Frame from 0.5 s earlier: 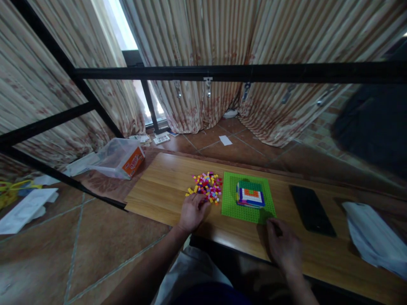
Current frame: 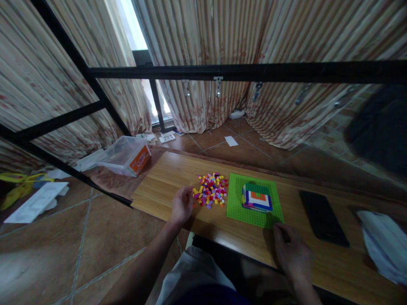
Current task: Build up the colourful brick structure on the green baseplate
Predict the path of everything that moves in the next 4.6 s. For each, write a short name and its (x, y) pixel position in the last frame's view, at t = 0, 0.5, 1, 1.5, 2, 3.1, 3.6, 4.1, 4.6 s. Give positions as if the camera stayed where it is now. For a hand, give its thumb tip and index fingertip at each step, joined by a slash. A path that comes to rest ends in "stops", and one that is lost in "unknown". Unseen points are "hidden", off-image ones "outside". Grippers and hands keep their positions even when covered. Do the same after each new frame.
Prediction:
green baseplate with brick structure: (254, 201) (254, 201) (254, 201) (254, 201) (254, 201) (254, 201) (259, 205) (263, 215) (255, 209)
small magenta brick: hidden hidden hidden (231, 203) (252, 204) (249, 203) hidden hidden hidden
left hand: (191, 193)/(194, 190) (194, 198)/(196, 195) (196, 195)/(199, 197) (231, 203)/(235, 206) (252, 203)/(253, 205) (240, 203)/(241, 202) (227, 205)/(231, 205) (227, 206)/(231, 204) (227, 209)/(231, 207)
right hand: (276, 227)/(274, 227) (275, 228)/(274, 228) (276, 227)/(274, 227) (276, 226)/(273, 225) (276, 225)/(273, 225) (283, 218)/(280, 217) (254, 208)/(254, 187) (258, 211)/(273, 197) (244, 189)/(261, 191)

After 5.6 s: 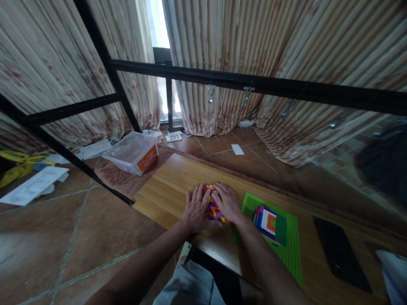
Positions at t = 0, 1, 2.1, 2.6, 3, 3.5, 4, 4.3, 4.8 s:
pile of loose colourful bricks: (214, 205) (211, 214) (217, 209) stops
left hand: (221, 224)/(210, 190) (221, 193)/(224, 188) (204, 186)/(206, 185) (205, 186)/(207, 185) (206, 187)/(208, 186) stops
right hand: (213, 194)/(211, 186) (226, 197)/(220, 190) (264, 214)/(257, 210) (268, 207)/(262, 206) (268, 206)/(262, 207) (267, 207)/(261, 208) (266, 207)/(260, 212) (270, 207)/(262, 206) (266, 205)/(262, 208)

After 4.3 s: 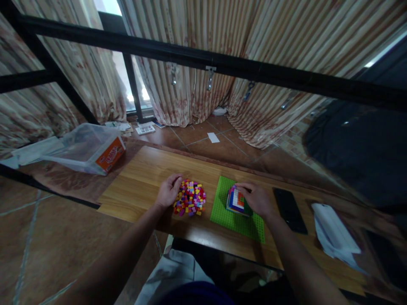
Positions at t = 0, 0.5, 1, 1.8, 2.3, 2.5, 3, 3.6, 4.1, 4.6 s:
bright pink brick: hidden hidden hidden hidden hidden hidden (212, 197) (208, 204) (233, 209) (248, 192)
small orange brick: hidden hidden hidden hidden hidden hidden (206, 197) (205, 202) (206, 205) hidden
left hand: (182, 179)/(184, 178) (181, 179)/(184, 178) (181, 179)/(184, 178) (179, 177)/(184, 177) (179, 176)/(183, 177) (179, 176)/(183, 178) (181, 178)/(183, 176) (208, 205)/(210, 205) (208, 208)/(208, 206) (190, 201)/(195, 200)
right hand: (239, 187)/(234, 187) (236, 186)/(234, 189) (238, 185)/(238, 184) (183, 214)/(177, 216) (181, 210)/(179, 211) (188, 205)/(187, 208) (213, 196)/(211, 196) (211, 203)/(208, 198) (236, 210)/(232, 203) (251, 193)/(249, 193)

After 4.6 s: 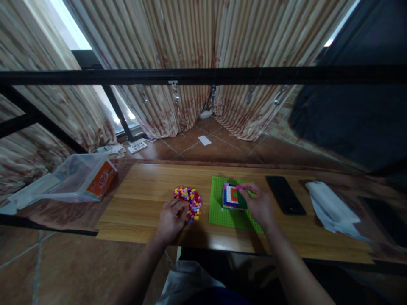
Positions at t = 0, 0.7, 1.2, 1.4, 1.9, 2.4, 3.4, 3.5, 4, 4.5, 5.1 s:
bright pink brick: (238, 187) (227, 185) stops
small light pink brick: hidden hidden hidden hidden hidden (202, 216) (237, 188) (237, 182) (228, 184) stops
left hand: (186, 209)/(190, 207) (198, 194)/(202, 190) (226, 183)/(229, 185) (226, 183)/(229, 185) (192, 178)/(194, 175) (159, 199)/(162, 196) stops
right hand: (240, 188)/(240, 188) (229, 186)/(229, 185) (228, 186)/(228, 185) (227, 185)/(228, 186) (250, 189)/(249, 188) (207, 222)/(201, 217) (238, 188)/(238, 186) (239, 184)/(237, 183) (233, 184)/(229, 185) (228, 184)/(228, 186) (228, 185)/(228, 184)

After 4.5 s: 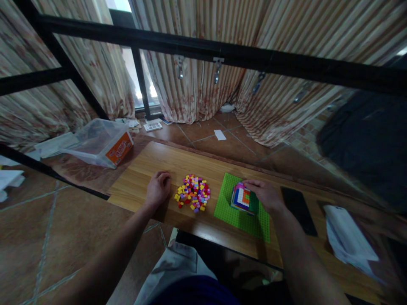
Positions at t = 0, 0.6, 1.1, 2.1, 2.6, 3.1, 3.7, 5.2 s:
small yellow brick: hidden hidden hidden (206, 210) (208, 226) (210, 231) (257, 194) (247, 187)
left hand: (169, 179)/(172, 178) (170, 179)/(172, 178) (169, 179)/(172, 179) (171, 182)/(172, 179) (208, 225)/(208, 223) (209, 230)/(209, 232) (204, 212)/(205, 216) (205, 213)/(207, 215)
right hand: (243, 183)/(241, 185) (242, 184)/(242, 184) (254, 186)/(253, 185) (207, 214)/(206, 213) (206, 229)/(206, 229) (209, 233)/(207, 237) (258, 195)/(256, 194) (250, 187)/(248, 186)

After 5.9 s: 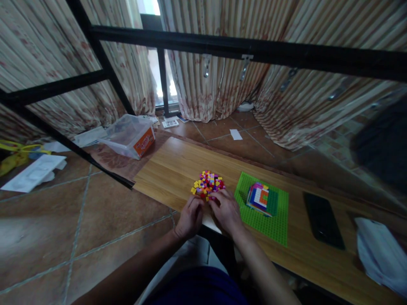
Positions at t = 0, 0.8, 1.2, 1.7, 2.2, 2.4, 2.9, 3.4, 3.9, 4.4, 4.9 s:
small lilac brick: hidden hidden (213, 199) (267, 194) (274, 191) (270, 189) stops
left hand: (200, 208)/(206, 209) (205, 209)/(209, 208) (205, 209)/(209, 209) (206, 208)/(210, 208) (206, 208)/(210, 208) (206, 208)/(210, 207) (206, 208)/(211, 207) (207, 208)/(211, 209) (195, 200)/(199, 197) (192, 196)/(196, 190) (191, 197)/(198, 193)
right hand: (211, 200)/(208, 198) (215, 202)/(216, 201) (213, 198)/(213, 199) (267, 196)/(266, 193) (276, 191)/(272, 191) (273, 188)/(269, 189) (269, 187)/(268, 188) (268, 188)/(268, 188) (234, 199)/(230, 197) (204, 191)/(199, 192) (202, 192)/(198, 190)

